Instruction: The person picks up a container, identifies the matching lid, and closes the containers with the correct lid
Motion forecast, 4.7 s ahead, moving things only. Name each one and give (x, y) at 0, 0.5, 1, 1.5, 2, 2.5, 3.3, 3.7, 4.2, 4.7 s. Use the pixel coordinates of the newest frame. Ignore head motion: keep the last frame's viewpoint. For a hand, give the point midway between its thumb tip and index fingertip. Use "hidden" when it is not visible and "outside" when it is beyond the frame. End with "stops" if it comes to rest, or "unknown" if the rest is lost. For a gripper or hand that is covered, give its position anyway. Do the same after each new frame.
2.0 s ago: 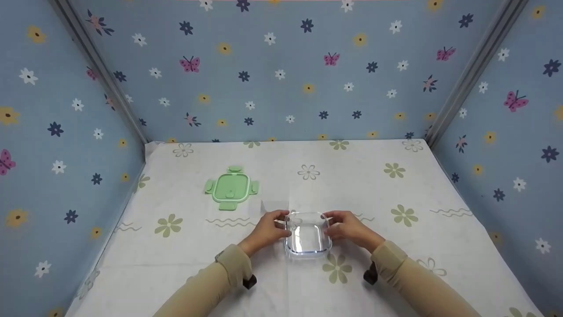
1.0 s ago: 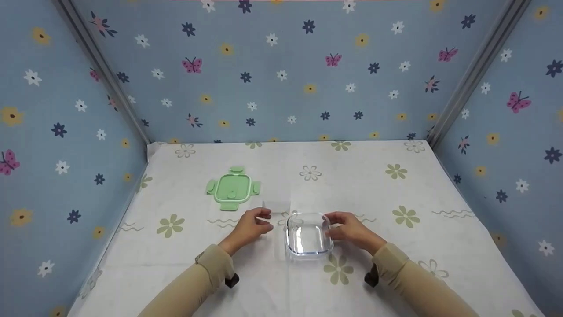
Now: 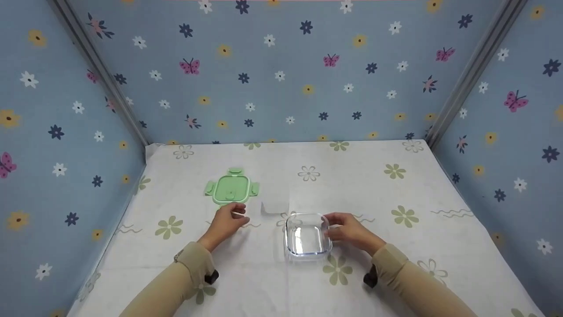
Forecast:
left hand: (241, 209) (232, 201) (224, 195) (219, 189) (215, 184) (210, 181) (206, 183) (205, 186) stops

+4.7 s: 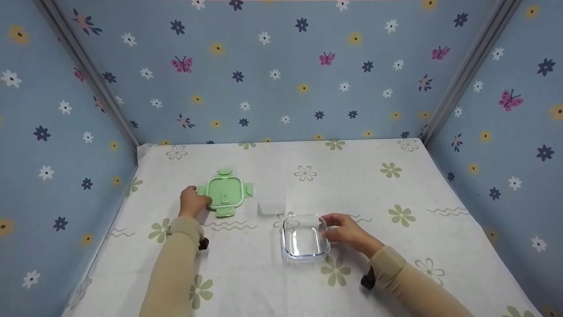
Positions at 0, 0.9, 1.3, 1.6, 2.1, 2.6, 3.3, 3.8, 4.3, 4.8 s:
green plastic lid with four locking flaps: (225, 191) (222, 194) (222, 194) (221, 196) (221, 197) (222, 196) (219, 189) (221, 182) (222, 177) (223, 171)
left hand: (197, 189) (196, 192) (199, 191) (200, 192) (202, 193) (202, 192) (201, 186) (201, 182) (202, 178) (203, 173)
right hand: (314, 225) (313, 224) (313, 224) (314, 225) (314, 224) (313, 224) (314, 224) (314, 224) (317, 219) (321, 210)

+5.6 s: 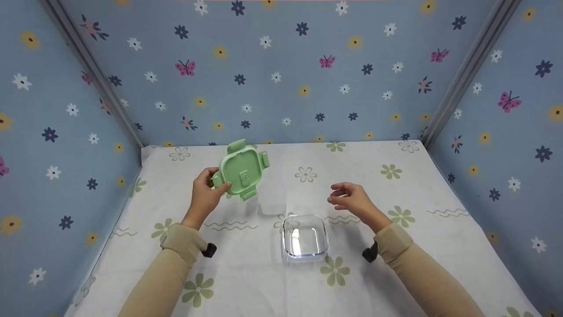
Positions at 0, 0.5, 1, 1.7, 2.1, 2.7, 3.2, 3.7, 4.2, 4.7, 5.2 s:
green plastic lid with four locking flaps: (242, 170) (253, 173) (265, 177) (283, 184) (291, 188) (294, 192) (296, 199) (298, 205) (302, 202) stops
left hand: (221, 173) (232, 175) (244, 178) (261, 186) (269, 189) (273, 195) (275, 201) (275, 205) (275, 201) (274, 197) (276, 195)
right hand: (323, 189) (322, 183) (321, 177) (315, 174) (312, 174) (308, 182) (310, 192) (313, 200) (316, 199) (317, 198) (315, 203)

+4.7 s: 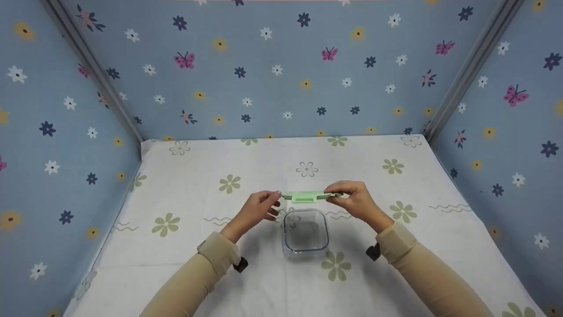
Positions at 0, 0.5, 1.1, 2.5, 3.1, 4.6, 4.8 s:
green plastic lid with four locking flaps: (304, 196) (304, 198) (303, 200) (306, 215) (305, 216) (303, 196) (304, 198)
right hand: (318, 193) (316, 198) (317, 204) (309, 185) (309, 186) (314, 183) (316, 185)

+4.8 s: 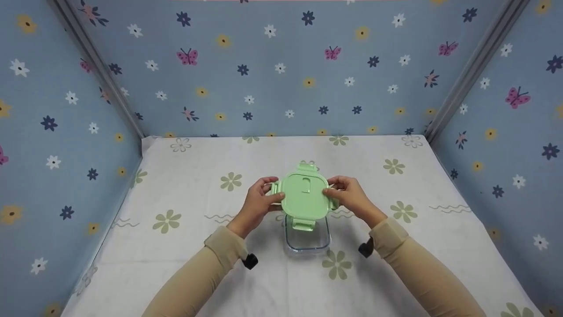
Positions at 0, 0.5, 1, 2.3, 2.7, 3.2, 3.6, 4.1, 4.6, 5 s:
green plastic lid with four locking flaps: (305, 196) (308, 205) (310, 216) (309, 229) stops
left hand: (276, 183) (281, 193) (282, 203) (282, 218) (281, 218) (280, 218) (280, 216) (281, 213) (288, 209) (293, 209)
right hand: (318, 184) (320, 191) (320, 201) (319, 215) (318, 216) (319, 215) (319, 213) stops

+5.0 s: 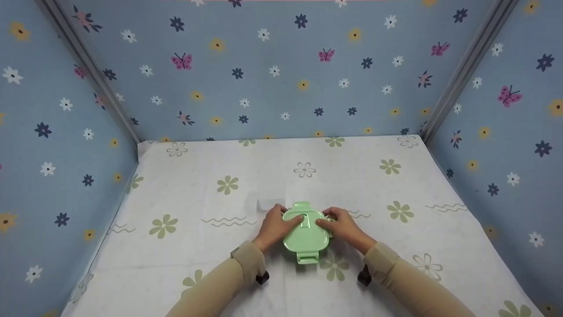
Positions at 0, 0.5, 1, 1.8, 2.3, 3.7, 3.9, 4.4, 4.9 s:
right hand: (312, 215) (313, 217) (319, 220) (322, 223) (319, 224) stops

